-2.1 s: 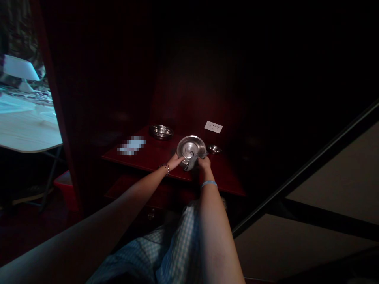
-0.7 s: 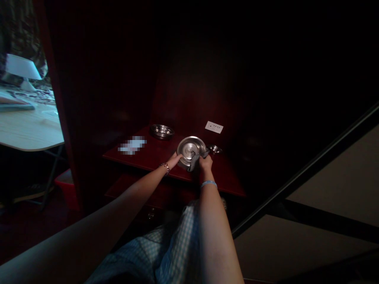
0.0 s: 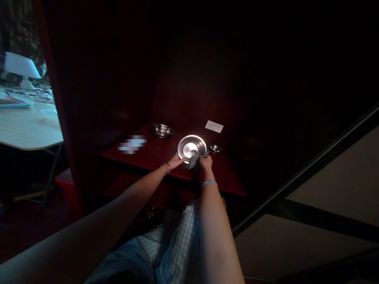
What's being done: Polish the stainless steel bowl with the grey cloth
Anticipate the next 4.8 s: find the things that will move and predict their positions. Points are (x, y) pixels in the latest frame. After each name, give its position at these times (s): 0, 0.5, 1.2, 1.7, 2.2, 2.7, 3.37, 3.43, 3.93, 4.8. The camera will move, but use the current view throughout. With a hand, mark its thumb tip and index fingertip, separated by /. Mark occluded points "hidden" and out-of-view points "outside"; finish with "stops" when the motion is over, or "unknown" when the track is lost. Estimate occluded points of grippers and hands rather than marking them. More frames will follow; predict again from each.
grey cloth: (194, 159) (195, 160) (198, 159) (202, 154) (207, 148) (201, 150) (188, 153) stops
right hand: (201, 156)/(201, 156) (200, 157)/(201, 155) (201, 155)/(203, 154) (205, 152)/(207, 152) (209, 149)/(212, 146) (204, 149)/(205, 146) (191, 153)/(190, 148) (191, 153)/(189, 148) (191, 151)/(190, 151) (188, 159)/(188, 155)

